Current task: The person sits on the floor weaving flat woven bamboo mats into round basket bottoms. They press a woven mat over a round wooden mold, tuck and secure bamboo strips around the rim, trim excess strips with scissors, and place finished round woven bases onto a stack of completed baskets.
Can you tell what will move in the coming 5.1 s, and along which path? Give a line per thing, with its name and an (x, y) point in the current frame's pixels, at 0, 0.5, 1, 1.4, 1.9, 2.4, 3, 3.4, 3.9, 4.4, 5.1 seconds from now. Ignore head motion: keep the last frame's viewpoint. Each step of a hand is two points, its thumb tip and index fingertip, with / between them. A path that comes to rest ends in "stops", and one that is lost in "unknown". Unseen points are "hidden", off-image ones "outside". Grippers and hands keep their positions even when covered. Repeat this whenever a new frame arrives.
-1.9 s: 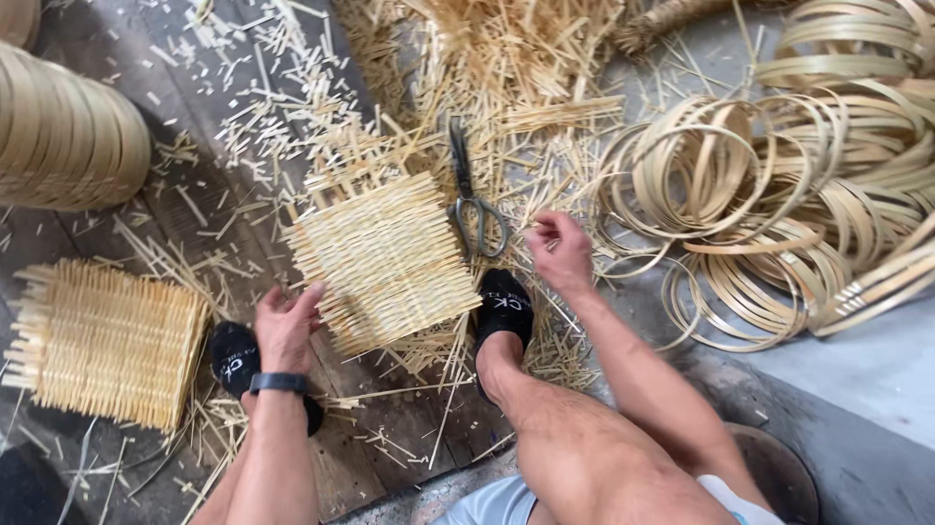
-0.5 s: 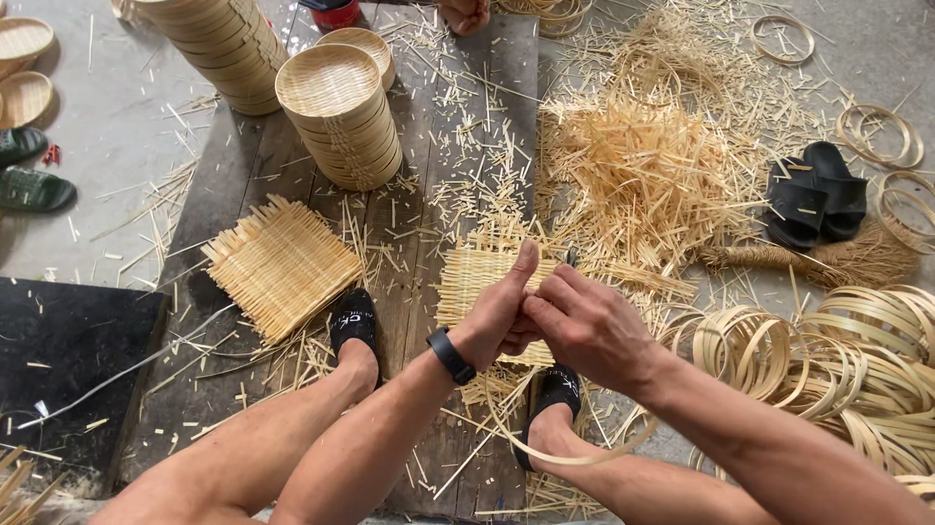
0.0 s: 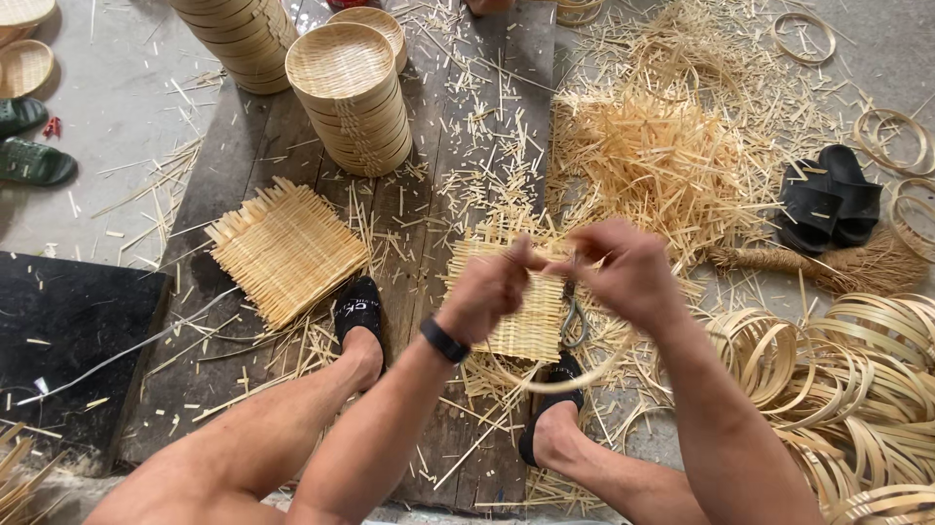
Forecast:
woven bamboo mat: (514, 303) (514, 303) (514, 303) (514, 303) (514, 303) (514, 303) (514, 303) (514, 303) (514, 303) (514, 303) (515, 279)
bamboo rim hoop: (552, 321) (526, 280) (510, 272) (499, 314) (493, 311) (493, 314) (494, 309) (491, 307) (496, 310) (498, 312) (506, 321)
left hand: (501, 232)/(521, 265) (470, 216)/(467, 246) (446, 241)/(452, 244) (454, 301)/(452, 293) (446, 301)/(441, 293) (450, 300)/(434, 288) (450, 296)/(424, 283) (448, 295)/(442, 288) (451, 301)/(444, 293) (454, 302)/(446, 297) (503, 277)/(505, 275)
right hand: (561, 267)/(571, 249) (609, 232)/(605, 269) (573, 273)/(571, 268) (545, 312)/(551, 305) (541, 311)/(546, 302) (536, 310)/(540, 313) (536, 307)/(541, 311) (535, 307)/(542, 305) (537, 309)/(543, 307) (538, 311)/(545, 311) (467, 366)/(480, 309)

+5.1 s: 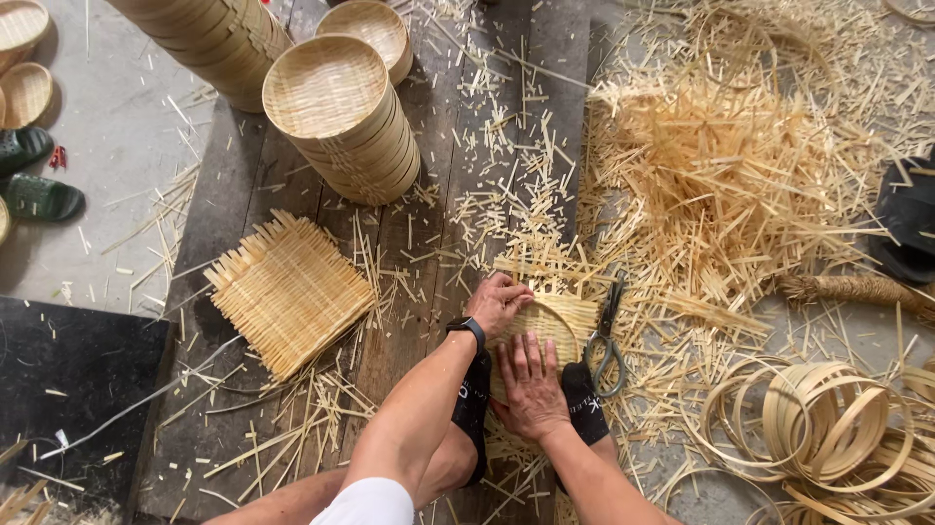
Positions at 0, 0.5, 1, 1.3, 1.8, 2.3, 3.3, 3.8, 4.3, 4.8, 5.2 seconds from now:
woven bamboo mat: (538, 332) (526, 357) (526, 355) (556, 317) (527, 324) (521, 330) (531, 354) (528, 355) (531, 351) (527, 349) (524, 359)
bamboo rim hoop: (532, 350) (524, 360) (526, 353) (551, 311) (505, 344) (501, 347) (517, 355) (517, 357) (521, 352) (521, 353) (519, 361)
round wooden mold: hidden hidden hidden hidden (506, 343) (503, 346) (519, 352) (520, 356) (524, 351) (524, 354) (520, 361)
left hand: (529, 299)/(531, 295) (528, 300)/(524, 304) (540, 314)/(532, 298) (546, 323)/(533, 308) (530, 365)/(503, 313) (532, 367)/(522, 312) (539, 384)/(531, 322) (527, 398)/(546, 338) (542, 384)/(519, 319) (520, 394)/(539, 328) (503, 393)/(550, 345)
right hand: (489, 401)/(502, 341) (537, 303)/(538, 305) (586, 305)/(586, 309) (716, 366)/(725, 366) (582, 355)/(611, 350) (591, 382)/(607, 366) (616, 366)/(628, 366) (613, 365)/(631, 359) (598, 367)/(630, 356) (605, 361)/(623, 347) (610, 366)/(626, 353)

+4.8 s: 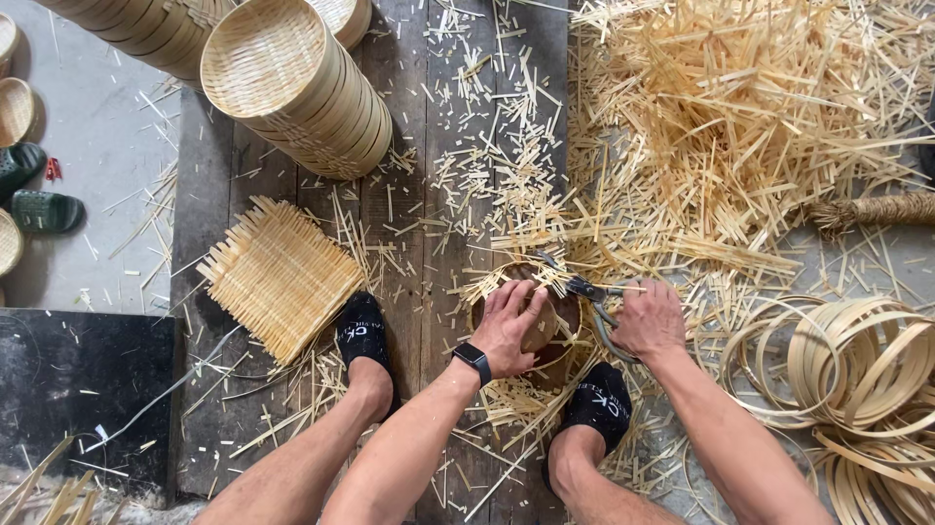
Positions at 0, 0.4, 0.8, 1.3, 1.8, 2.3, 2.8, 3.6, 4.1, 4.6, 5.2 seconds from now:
metal scissors: (595, 293) (598, 299) (595, 297) (586, 296) (594, 300) (595, 303) (593, 313) (588, 300) (600, 304) (593, 303) (665, 282)
left hand: (529, 357)/(542, 288) (511, 358)/(555, 305) (547, 347)/(526, 285) (520, 356)/(543, 299) (547, 348)/(525, 281) (541, 360)/(534, 287) (554, 340)/(521, 282) (534, 362)/(546, 296) (537, 360)/(539, 291) (552, 358)/(527, 284) (537, 365)/(543, 299)
right hand: (620, 315)/(638, 299) (625, 319)/(642, 305) (611, 321)/(638, 303) (608, 315)/(633, 306) (620, 316)/(636, 303) (620, 313)/(633, 306) (616, 338)/(631, 321) (627, 315)/(631, 307) (625, 311)/(641, 309) (619, 317)/(634, 301) (663, 310)/(688, 320)

